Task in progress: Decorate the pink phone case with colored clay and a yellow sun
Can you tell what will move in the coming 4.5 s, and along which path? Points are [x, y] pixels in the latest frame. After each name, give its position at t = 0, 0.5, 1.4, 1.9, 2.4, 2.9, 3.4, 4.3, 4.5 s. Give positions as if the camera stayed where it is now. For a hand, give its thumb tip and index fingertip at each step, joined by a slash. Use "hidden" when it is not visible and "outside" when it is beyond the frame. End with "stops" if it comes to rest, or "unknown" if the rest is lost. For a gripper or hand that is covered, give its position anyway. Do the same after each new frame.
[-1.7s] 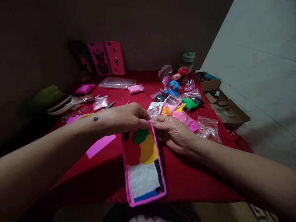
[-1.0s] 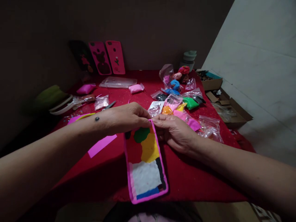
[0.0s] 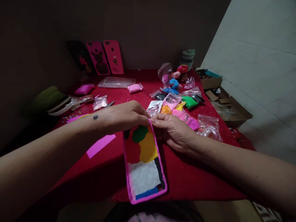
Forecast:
pink-rimmed phone case with colored clay patches: [143, 158] [144, 156] [144, 155] [141, 154] [142, 147] [141, 142] [142, 141] [145, 129] [144, 125]
left hand: [151, 124]/[148, 132] [149, 120]/[149, 125] [148, 117]/[139, 128] [145, 113]/[142, 123] unknown
right hand: [148, 122]/[150, 122] [148, 120]/[150, 120] [150, 122]/[149, 120] [149, 122]/[148, 121] [151, 117]/[150, 113] [152, 117]/[148, 113] [150, 117]/[148, 113] [153, 110]/[150, 103] [153, 107]/[148, 103]

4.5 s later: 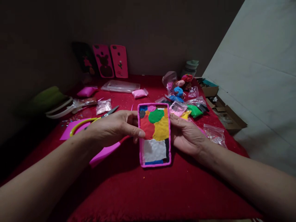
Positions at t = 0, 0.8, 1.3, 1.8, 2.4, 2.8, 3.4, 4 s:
pink-rimmed phone case with colored clay patches: [154, 134] [152, 128] [154, 123] [157, 119] [158, 117] [159, 120] [162, 127] [162, 128]
left hand: [148, 137]/[153, 127] [145, 127]/[152, 118] [144, 123]/[152, 117] [146, 135]/[148, 131] [148, 128]/[145, 130] [150, 131]/[145, 133] [151, 124]/[148, 129] [155, 130]/[149, 137]
right hand: [163, 115]/[157, 110] [164, 115]/[158, 113] [164, 118]/[159, 109] [168, 114]/[163, 102] [169, 113]/[165, 100] [168, 119]/[161, 108] [162, 125]/[158, 116] [162, 127]/[157, 114]

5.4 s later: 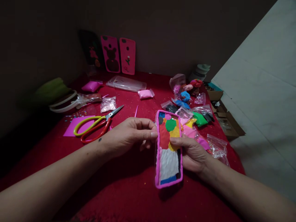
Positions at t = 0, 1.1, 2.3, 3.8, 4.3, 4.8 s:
pink-rimmed phone case with colored clay patches: [169, 147] [167, 150] [168, 152] [166, 150] [158, 185] [159, 161]
left hand: [160, 134]/[156, 138] [156, 125]/[151, 130] [155, 121]/[152, 125] [154, 119]/[149, 125] [150, 117]/[146, 118] [148, 117]/[143, 121]
right hand: [169, 141]/[160, 125] [166, 145]/[157, 133] [164, 147]/[157, 135] [164, 146]/[159, 135] [158, 192]/[147, 169] [157, 157]/[153, 143]

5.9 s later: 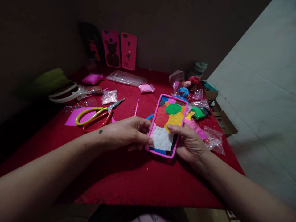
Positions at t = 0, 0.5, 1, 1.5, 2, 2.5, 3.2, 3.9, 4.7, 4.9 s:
pink-rimmed phone case with colored clay patches: [167, 125] [167, 126] [166, 127] [166, 127] [166, 127] [169, 124] [170, 121] [170, 121] [172, 119] [172, 119]
left hand: [157, 145]/[154, 141] [155, 126]/[152, 131] [155, 125]/[150, 132] [155, 124]/[150, 132] [153, 123]/[150, 129] [155, 132]/[154, 136] [154, 133]/[155, 136] [154, 139]/[154, 139] [153, 139]/[156, 138] [155, 141]/[156, 139]
right hand: [165, 126]/[165, 114] [161, 131]/[161, 114] [162, 132]/[161, 113] [162, 132]/[159, 116] [162, 133]/[162, 114] [166, 129]/[162, 118] [167, 133]/[160, 113] [167, 131]/[160, 114] [168, 128]/[162, 110] [168, 129]/[162, 111]

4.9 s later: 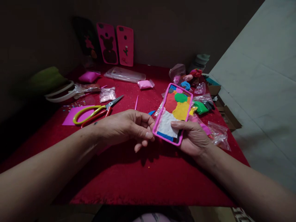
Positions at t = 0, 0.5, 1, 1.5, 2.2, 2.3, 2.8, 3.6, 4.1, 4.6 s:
left hand: [155, 138]/[157, 135] [157, 138]/[156, 137] [155, 136]/[157, 137] [152, 129]/[156, 133] [153, 130]/[156, 135] [154, 130]/[156, 136] [153, 134]/[155, 135] [157, 141]/[158, 131] [161, 132]/[157, 107] [164, 134]/[168, 127]
right hand: [169, 124]/[162, 107] [168, 124]/[162, 106] [169, 124]/[163, 106] [168, 128]/[161, 107] [167, 127]/[163, 105] [168, 126]/[163, 105] [168, 126]/[163, 105] [166, 124]/[164, 105] [168, 119]/[165, 110] [169, 117]/[166, 109]

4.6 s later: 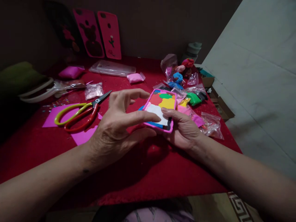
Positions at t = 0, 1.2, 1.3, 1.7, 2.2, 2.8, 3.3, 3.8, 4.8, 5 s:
left hand: [154, 129]/[158, 120] [155, 130]/[157, 135] [155, 129]/[158, 133] [152, 128]/[152, 124] [152, 126]/[153, 127] [157, 129]/[160, 130] [159, 132]/[162, 134] [162, 132]/[162, 136] [140, 101]/[145, 113] [140, 104]/[145, 114]
right hand: [159, 110]/[157, 102] [155, 119]/[154, 105] [155, 119]/[154, 105] [157, 116]/[152, 104] [157, 117]/[152, 105] [156, 117]/[154, 105] [154, 120]/[153, 103] [154, 117]/[156, 104] [158, 110]/[151, 107] [157, 112]/[148, 108]

